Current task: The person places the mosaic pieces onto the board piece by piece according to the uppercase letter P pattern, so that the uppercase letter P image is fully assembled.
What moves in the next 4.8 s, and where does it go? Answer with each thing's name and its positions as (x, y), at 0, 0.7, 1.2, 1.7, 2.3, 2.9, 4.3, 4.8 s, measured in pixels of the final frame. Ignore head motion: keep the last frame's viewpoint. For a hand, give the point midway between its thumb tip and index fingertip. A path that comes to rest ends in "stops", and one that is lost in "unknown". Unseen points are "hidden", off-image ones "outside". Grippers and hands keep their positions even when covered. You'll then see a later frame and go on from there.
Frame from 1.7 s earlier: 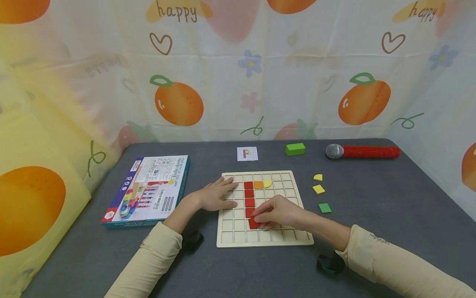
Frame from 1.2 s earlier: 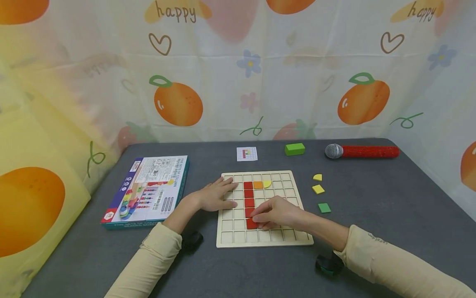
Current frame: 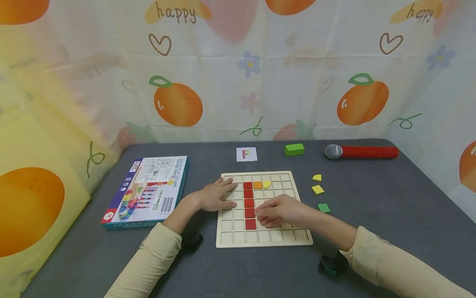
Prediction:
green square tile: (324, 208) (324, 208) (324, 208) (324, 208) (324, 208) (325, 208) (298, 198) (282, 200)
right hand: (253, 213) (283, 189) (302, 183) (309, 187) (313, 200) (313, 206) (293, 196) (278, 197)

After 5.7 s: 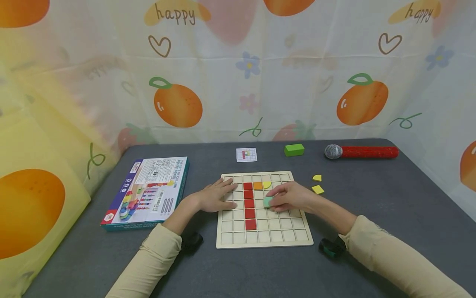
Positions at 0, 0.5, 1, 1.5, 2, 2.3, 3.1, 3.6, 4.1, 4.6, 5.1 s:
right hand: (264, 200) (259, 199) (257, 198) (270, 178) (272, 174) (272, 175) (269, 175) (264, 178) stops

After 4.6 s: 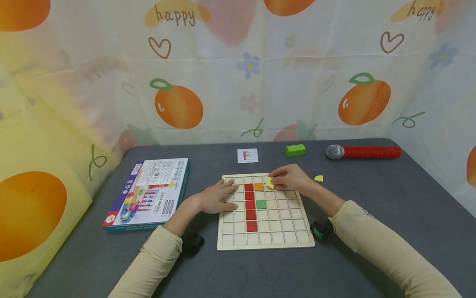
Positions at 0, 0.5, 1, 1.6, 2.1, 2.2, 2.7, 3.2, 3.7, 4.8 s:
yellow quarter-circle tile: (319, 179) (319, 179) (319, 179) (319, 179) (319, 179) (319, 179) (319, 179) (318, 178) (322, 178) (297, 186)
right hand: (266, 178) (264, 181) (263, 178) (286, 164) (303, 167) (305, 166) (315, 163) (312, 172) (314, 179) (293, 184)

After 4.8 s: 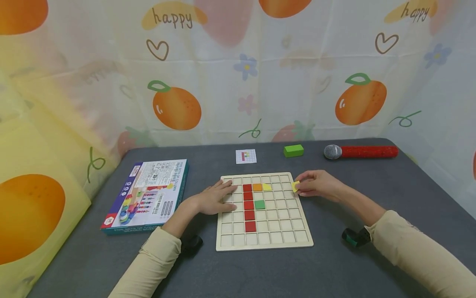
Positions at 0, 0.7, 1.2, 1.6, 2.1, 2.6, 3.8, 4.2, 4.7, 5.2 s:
yellow quarter-circle tile: (295, 186) (276, 199) (270, 202) stops
right hand: (291, 184) (272, 196) (266, 199) (266, 198) (267, 198) (270, 192) (306, 172) (308, 180) (308, 189) (306, 186)

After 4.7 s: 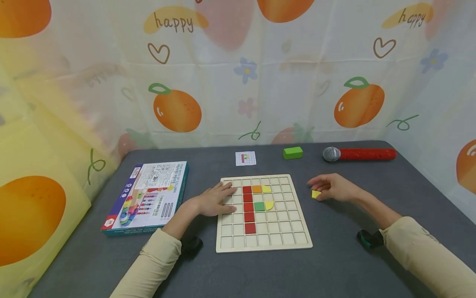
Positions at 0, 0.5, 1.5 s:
yellow square tile: (316, 194) (315, 190) (285, 189)
right hand: (307, 191) (305, 188) (282, 185)

